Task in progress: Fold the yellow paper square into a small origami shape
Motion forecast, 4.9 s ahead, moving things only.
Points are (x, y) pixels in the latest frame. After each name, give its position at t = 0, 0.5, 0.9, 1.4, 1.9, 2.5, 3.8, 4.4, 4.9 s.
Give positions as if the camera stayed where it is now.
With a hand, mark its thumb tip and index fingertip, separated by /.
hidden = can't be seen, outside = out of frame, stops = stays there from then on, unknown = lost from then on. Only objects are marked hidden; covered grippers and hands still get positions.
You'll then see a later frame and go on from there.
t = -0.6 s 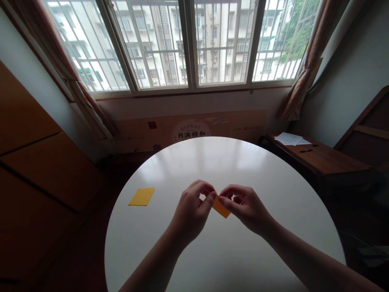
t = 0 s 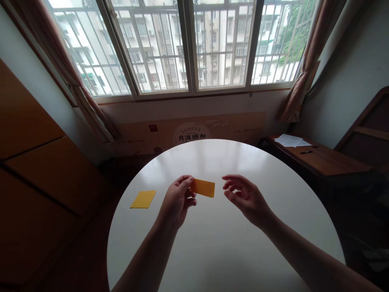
small folded yellow paper: (203, 188) (219, 193) (221, 197) (229, 201) (226, 200) (220, 198) (217, 207) (211, 194) (220, 200)
left hand: (196, 177)/(193, 180) (212, 188)/(213, 192) (217, 192)/(216, 194) (225, 200)/(223, 203) (215, 191)/(214, 194) (214, 192)/(214, 192) (216, 197)/(212, 200) (207, 184)/(203, 188) (219, 197)/(215, 198)
right hand: (226, 192)/(222, 180) (220, 196)/(219, 195) (223, 193)/(220, 195) (223, 191)/(221, 195) (220, 194)/(219, 198) (220, 194)/(222, 197) (226, 209)/(225, 210) (219, 195)/(216, 189) (221, 189)/(222, 194)

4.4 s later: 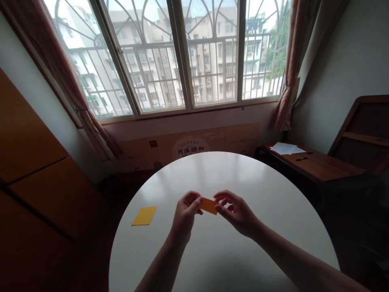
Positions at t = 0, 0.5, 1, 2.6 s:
small folded yellow paper: (209, 206) (218, 212) (216, 220) (220, 206)
left hand: (204, 197)/(202, 201) (216, 208)/(213, 210) (220, 212)/(215, 215) (219, 205)/(218, 213)
right hand: (216, 207)/(214, 201) (218, 201)/(219, 206) (215, 210)/(217, 215) (222, 193)/(223, 200)

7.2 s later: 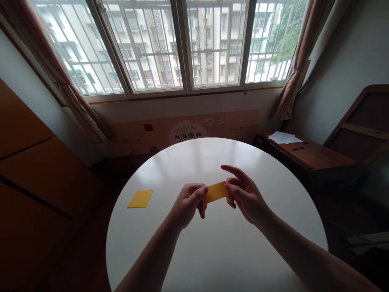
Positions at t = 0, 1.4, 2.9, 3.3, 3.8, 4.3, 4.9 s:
small folded yellow paper: (215, 192) (216, 189) (210, 195) (214, 199) (215, 204) (218, 206) (212, 204)
left hand: (210, 187)/(203, 204) (208, 185)/(209, 196) (210, 189)/(209, 195) (211, 193)/(213, 197) (216, 196)/(213, 198) (217, 197)/(213, 201) (213, 194)/(209, 198)
right hand: (226, 185)/(222, 168) (226, 187)/(223, 189) (224, 184)/(216, 183) (212, 195)/(212, 197) (215, 198)/(216, 199) (216, 201)/(217, 204) (219, 202)/(220, 206)

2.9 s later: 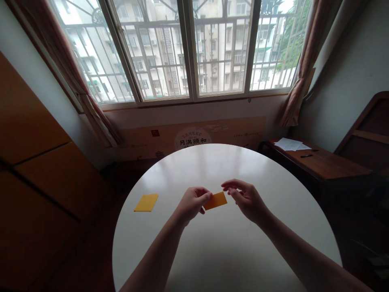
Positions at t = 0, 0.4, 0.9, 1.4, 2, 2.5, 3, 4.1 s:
small folded yellow paper: (215, 200) (219, 204) (220, 210) (223, 213) (217, 210) (211, 197) (217, 201) (220, 195)
left hand: (215, 194)/(214, 200) (216, 199)/(218, 202) (221, 201)/(218, 204) (222, 203)/(218, 207) (218, 199)/(214, 204) (210, 189)/(206, 193) (218, 197)/(214, 199) (207, 189)/(206, 192)
right hand: (229, 190)/(221, 188) (217, 200)/(217, 202) (220, 204)/(221, 204) (221, 207)/(222, 210) (224, 208)/(225, 212) (223, 193)/(222, 195) (218, 196)/(218, 199) (222, 189)/(223, 192)

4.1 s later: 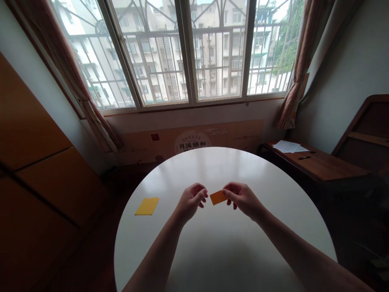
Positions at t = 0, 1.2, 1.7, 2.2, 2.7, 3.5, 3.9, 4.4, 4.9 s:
small folded yellow paper: (219, 197) (213, 202) (211, 212) (216, 229) (212, 226) (218, 227) (218, 227) (221, 230) (222, 229)
left hand: (207, 191)/(206, 195) (214, 196)/(215, 203) (217, 207)/(213, 212) (220, 221)/(217, 224) (216, 215)/(216, 218) (218, 233)/(220, 222) (211, 259)/(215, 258) (235, 288)/(229, 249) (233, 282)/(229, 246)
right hand: (221, 191)/(222, 194) (218, 200)/(219, 197) (217, 207)/(215, 208) (228, 231)/(218, 228) (221, 232)/(218, 232) (222, 235)/(218, 236) (223, 234)/(221, 238) (224, 233)/(226, 238) (225, 237)/(218, 231)

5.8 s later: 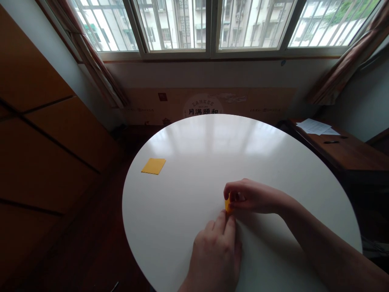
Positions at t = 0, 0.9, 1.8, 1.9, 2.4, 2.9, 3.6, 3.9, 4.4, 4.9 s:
left hand: (231, 243)/(235, 216) (229, 245)/(232, 218) (231, 246)/(232, 221) (230, 245)/(232, 221) (232, 244)/(233, 219) (233, 248)/(236, 226) (234, 249)/(235, 224) (235, 248)/(236, 226) (237, 253)/(237, 230) (235, 250)/(237, 228)
right hand: (233, 206)/(228, 203) (231, 213)/(229, 214) (226, 206)/(227, 209) (225, 205)/(227, 209) (229, 208)/(224, 206) (229, 205)/(217, 201) (230, 207)/(218, 204) stops

